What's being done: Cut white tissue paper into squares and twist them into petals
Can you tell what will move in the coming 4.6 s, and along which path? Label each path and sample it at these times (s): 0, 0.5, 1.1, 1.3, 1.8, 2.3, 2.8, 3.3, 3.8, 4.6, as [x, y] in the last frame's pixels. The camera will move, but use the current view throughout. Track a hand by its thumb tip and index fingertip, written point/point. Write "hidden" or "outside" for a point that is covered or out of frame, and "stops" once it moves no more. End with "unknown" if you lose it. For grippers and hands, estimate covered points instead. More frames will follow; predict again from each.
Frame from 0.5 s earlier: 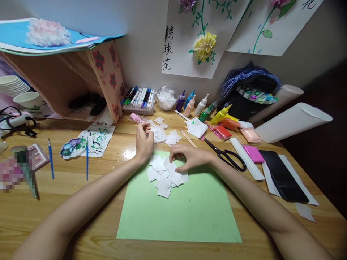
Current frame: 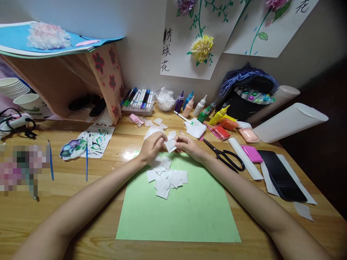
white tissue square: [170, 145] [169, 138] [169, 141] [170, 142] [170, 143] [170, 144] [169, 144] [169, 139] [170, 142] [170, 143]
left hand: [164, 138]/[166, 143] [170, 139]/[161, 145] [168, 139]/[167, 138] [172, 143]/[169, 142] [171, 143]/[168, 146] [171, 143]/[168, 146] [169, 142]/[168, 145] [155, 131]/[155, 135] [171, 143]/[169, 143] [170, 143]/[168, 147]
right hand: [174, 145]/[176, 146] [171, 144]/[172, 147] [172, 141]/[172, 147] [172, 141]/[172, 149] [171, 143]/[172, 150] [171, 144]/[170, 148] [171, 144]/[171, 148] [171, 143]/[173, 148] [171, 143]/[172, 149] [170, 145]/[169, 149]

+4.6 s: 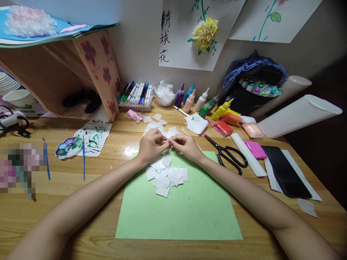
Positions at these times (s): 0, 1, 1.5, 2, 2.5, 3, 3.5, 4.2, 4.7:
left hand: [170, 140]/[167, 144] [170, 138]/[170, 137] [167, 136]/[166, 138] [168, 137]/[166, 140] [168, 138]/[165, 140] [167, 138]/[164, 143] [166, 137]/[163, 143] [163, 135]/[162, 133] [171, 140]/[167, 141]
right hand: [170, 142]/[169, 146] [171, 139]/[170, 143] [170, 140]/[170, 144] [172, 137]/[171, 144] [173, 137]/[173, 142] [171, 140]/[172, 146] [174, 135]/[177, 144] [174, 133]/[175, 144] [174, 134]/[177, 148]

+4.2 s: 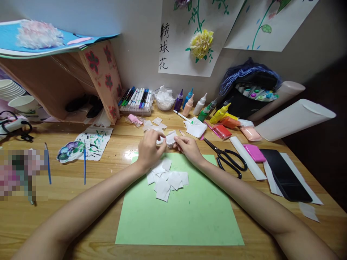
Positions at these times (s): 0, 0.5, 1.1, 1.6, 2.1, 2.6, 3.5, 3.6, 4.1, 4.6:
white tissue square: hidden hidden hidden hidden hidden [166, 164] [166, 164] [166, 164] [166, 164] [168, 148]
left hand: [163, 138]/[162, 137] [170, 144]/[167, 145] [169, 144]/[167, 146] [170, 144]/[168, 147] [171, 144]/[171, 144] [161, 135]/[161, 138] [149, 133]/[149, 128] [147, 133]/[145, 126] [152, 135]/[152, 126] [163, 140]/[162, 152]
right hand: [174, 137]/[175, 147] [174, 138]/[177, 152] [172, 145]/[173, 153] [171, 145]/[172, 154] [170, 145]/[173, 153] [173, 139]/[176, 149] [173, 136]/[181, 143] [175, 135]/[184, 140] [171, 167]/[168, 167] [173, 152]/[172, 155]

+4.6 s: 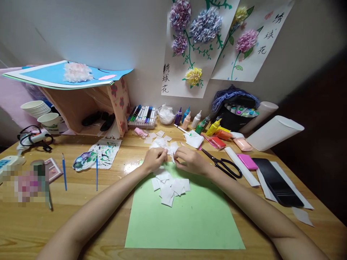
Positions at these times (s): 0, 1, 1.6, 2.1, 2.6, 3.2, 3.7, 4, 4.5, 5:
left hand: [167, 150]/[166, 161] [172, 152]/[167, 161] [171, 149]/[168, 152] [173, 154]/[169, 156] [171, 154]/[168, 157] [172, 153]/[169, 157] [172, 155]/[173, 155] [171, 153]/[171, 157] [172, 154]/[171, 158] [164, 146]/[163, 152]
right hand: [176, 160]/[175, 163] [173, 152]/[175, 156] [174, 151]/[173, 156] [174, 151]/[174, 159] [172, 156]/[171, 159] [172, 155]/[172, 158] [173, 153]/[173, 157] [173, 153]/[173, 157] [173, 154]/[173, 157] [176, 155]/[178, 159]

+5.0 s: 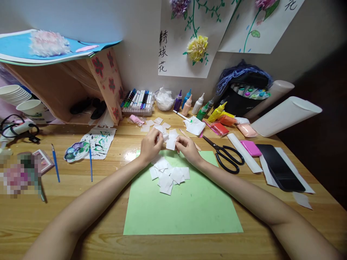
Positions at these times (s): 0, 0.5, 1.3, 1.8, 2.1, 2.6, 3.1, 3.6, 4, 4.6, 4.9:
white tissue square: hidden [171, 169] [171, 169] [171, 169] [171, 169] [171, 169] [172, 164] [170, 143] stops
left hand: [162, 134]/[160, 141] [170, 143]/[168, 146] [169, 143]/[167, 146] [172, 144]/[169, 146] [165, 138]/[164, 142] [157, 134]/[155, 130] [157, 134]/[158, 132] [169, 141]/[164, 148] [169, 142]/[168, 141] [170, 144]/[166, 148] [170, 144]/[166, 148]
right hand: [174, 144]/[177, 147] [174, 141]/[176, 146] [170, 144]/[172, 146] [171, 143]/[173, 146] [173, 142]/[177, 145] [171, 144]/[175, 146] [172, 161]/[175, 160] [172, 141]/[174, 147] [172, 139]/[177, 149] [171, 143]/[174, 152] [171, 144]/[172, 150]

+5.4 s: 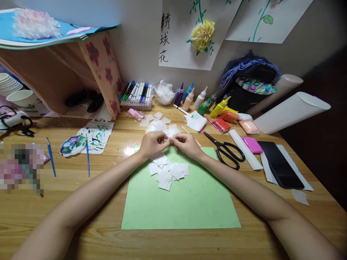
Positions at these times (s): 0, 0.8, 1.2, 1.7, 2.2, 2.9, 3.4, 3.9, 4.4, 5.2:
white tissue square: [170, 139] [170, 136] [170, 136] [170, 135] [170, 137] [171, 134] stops
white tissue square: hidden hidden hidden hidden hidden [161, 159] [161, 159] [162, 159] [163, 159] [165, 153]
left hand: [170, 139]/[166, 144] [171, 139]/[170, 139] [170, 140]/[167, 142] [171, 140]/[170, 140] [170, 140]/[167, 143] [159, 128]/[158, 132] [153, 126]/[154, 122] [154, 128]/[156, 124] [159, 128]/[163, 130] [159, 128]/[163, 131]
right hand: [171, 140]/[173, 145] [172, 138]/[171, 145] [171, 139]/[170, 145] [172, 138]/[171, 145] [171, 140]/[172, 146] [174, 137]/[175, 145] [165, 162]/[163, 156] [166, 158]/[165, 160] [167, 155]/[166, 155] [167, 152]/[168, 152]

